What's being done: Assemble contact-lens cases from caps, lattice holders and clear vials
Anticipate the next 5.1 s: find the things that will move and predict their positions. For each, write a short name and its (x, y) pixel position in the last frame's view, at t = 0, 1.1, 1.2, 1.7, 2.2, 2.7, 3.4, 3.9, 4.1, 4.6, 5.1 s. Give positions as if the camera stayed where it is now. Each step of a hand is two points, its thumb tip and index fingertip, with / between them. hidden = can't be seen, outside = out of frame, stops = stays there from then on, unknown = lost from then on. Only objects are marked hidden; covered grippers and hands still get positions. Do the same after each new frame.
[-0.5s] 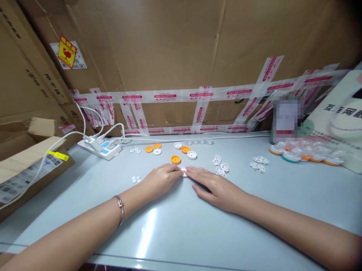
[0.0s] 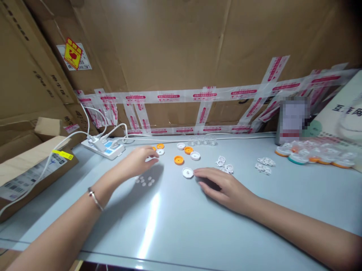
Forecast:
small white disc: hidden hidden hidden (136, 176) (136, 176) (136, 176) (137, 176) (174, 178) (195, 180) hidden hidden
left hand: (157, 161)/(159, 162) (163, 166)/(163, 167) (175, 167)/(177, 168) (184, 170)/(188, 174) (183, 171)/(186, 174) (140, 169)/(143, 171) (135, 177)/(136, 178) (182, 172)/(185, 174) (193, 181)/(197, 183) (183, 178)/(188, 175) (183, 178)/(187, 177)
right hand: (203, 184)/(191, 176) (200, 184)/(188, 176) (199, 185)/(187, 177) (198, 187)/(185, 178) (198, 187)/(184, 179) (198, 189)/(185, 178) (203, 185)/(189, 179) (201, 181)/(196, 177) (200, 183)/(192, 181) (199, 169)/(196, 171) (194, 173)/(189, 174)

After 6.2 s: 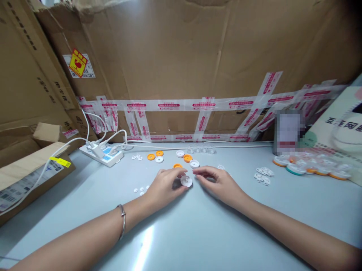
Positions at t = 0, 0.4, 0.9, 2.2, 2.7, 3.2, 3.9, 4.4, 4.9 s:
white round cap: (187, 181) (189, 181) (194, 177) (204, 178) (202, 180) (203, 182) (202, 183) (199, 186) (203, 189)
orange round cap: (178, 167) (178, 167) (179, 169) (193, 178) (194, 181) (196, 183) (195, 185) (193, 188) (195, 189)
left hand: (186, 187)/(188, 175) (189, 188)/(188, 174) (189, 182)/(186, 168) (195, 187)/(197, 174) (195, 188)/(196, 180) (194, 190)/(197, 183) (197, 194)/(198, 186) (194, 195)/(196, 189) (195, 198)/(201, 188)
right hand: (197, 177)/(191, 174) (193, 181)/(187, 179) (199, 175)/(194, 173) (209, 177)/(205, 174) (206, 181)/(204, 179) (204, 184)/(201, 183) (204, 186)/(198, 187) (201, 187)/(198, 189) (202, 181)/(195, 186)

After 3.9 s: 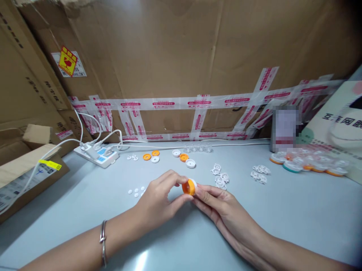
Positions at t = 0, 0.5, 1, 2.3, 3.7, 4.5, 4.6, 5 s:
white round cap: (194, 185) (191, 188) (195, 191) (195, 193) (192, 189) (189, 186) (188, 187) (186, 192)
orange round cap: (188, 187) (187, 190) (188, 190) (188, 193) (185, 187) (164, 192) (167, 192) (169, 194)
left hand: (189, 196)/(190, 188) (187, 197)/(188, 191) (187, 200)/(193, 190) (190, 200)/(189, 192) (184, 194)/(189, 181) (164, 197)/(167, 194) (169, 198)/(171, 191) (186, 195)/(186, 193)

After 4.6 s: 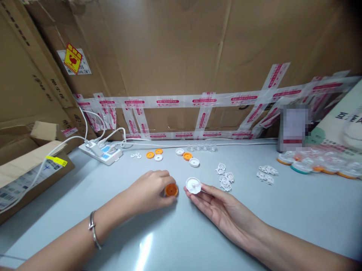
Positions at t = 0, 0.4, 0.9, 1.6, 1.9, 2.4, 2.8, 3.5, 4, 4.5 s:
white round cap: (193, 185) (191, 190) (192, 193) (193, 191) (191, 193) (190, 202) (190, 203) (190, 193) (195, 186) (196, 187)
orange round cap: (171, 190) (174, 192) (174, 192) (174, 192) (174, 192) (174, 192) (174, 192) (174, 192) (181, 181) (189, 186)
left hand: (173, 196)/(175, 190) (191, 194)/(191, 191) (191, 191)/(190, 194) (190, 191)/(192, 196) (188, 190)/(188, 189) (184, 201)/(184, 205) (184, 204)/(179, 209) (178, 190)/(184, 179) (182, 190)/(187, 182) (190, 194)/(189, 182)
right hand: (198, 185)/(192, 184) (196, 191)/(191, 188) (193, 192)/(189, 191) (194, 193)/(194, 195) (194, 191)/(189, 191) (191, 197)/(186, 202) (192, 197)/(187, 203) (195, 189)/(189, 191) (199, 183)/(193, 184) (199, 184)/(193, 183)

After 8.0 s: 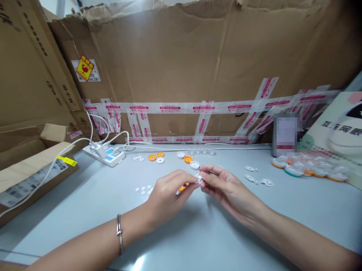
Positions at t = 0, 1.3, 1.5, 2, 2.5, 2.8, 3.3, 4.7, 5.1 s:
white lattice holder: (200, 179) (198, 183) (196, 184) (195, 183) (195, 186) (195, 182) (193, 175) (193, 180) (193, 180)
white lattice basket cover: (219, 168) (219, 168) (219, 168) (219, 168) (219, 168) (219, 168) (219, 168) (195, 178) (194, 178)
left hand: (195, 184)/(199, 184) (199, 187)/(193, 186) (199, 187)/(191, 185) (197, 185)/(189, 184) (200, 187)/(190, 187) (195, 187)/(193, 185) (186, 179)/(188, 180) (193, 182)/(190, 182) (194, 180)/(189, 181)
right hand: (203, 169)/(202, 167) (213, 186)/(200, 186) (217, 185)/(200, 183) (214, 191)/(202, 184) (212, 198)/(200, 187) (206, 187)/(195, 184) (218, 157)/(215, 154) (201, 183)/(195, 179) (203, 186)/(193, 180)

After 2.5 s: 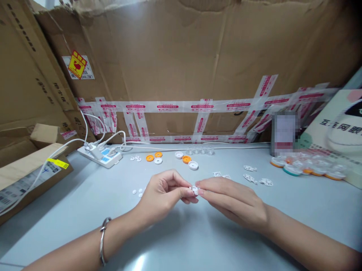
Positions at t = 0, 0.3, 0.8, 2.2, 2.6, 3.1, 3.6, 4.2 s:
white lattice holder: (194, 190) (194, 186) (191, 178) (192, 184) (192, 184) (195, 177) (186, 184) (185, 187)
white lattice basket cover: (218, 173) (218, 173) (218, 173) (194, 182) (193, 182) (196, 176) (186, 182) (186, 185)
left hand: (199, 192)/(189, 192) (193, 192)/(192, 189) (184, 182)/(187, 184) (192, 186)/(189, 186) (192, 184)/(187, 185) (188, 184)/(184, 175) (191, 198)/(188, 188) (190, 198)/(190, 186)
right hand: (211, 203)/(199, 193) (205, 191)/(193, 189) (217, 158)/(215, 155) (200, 186)/(193, 183) (202, 190)/(192, 184) (200, 181)/(190, 177) (189, 183)/(187, 185) (187, 187)/(185, 191)

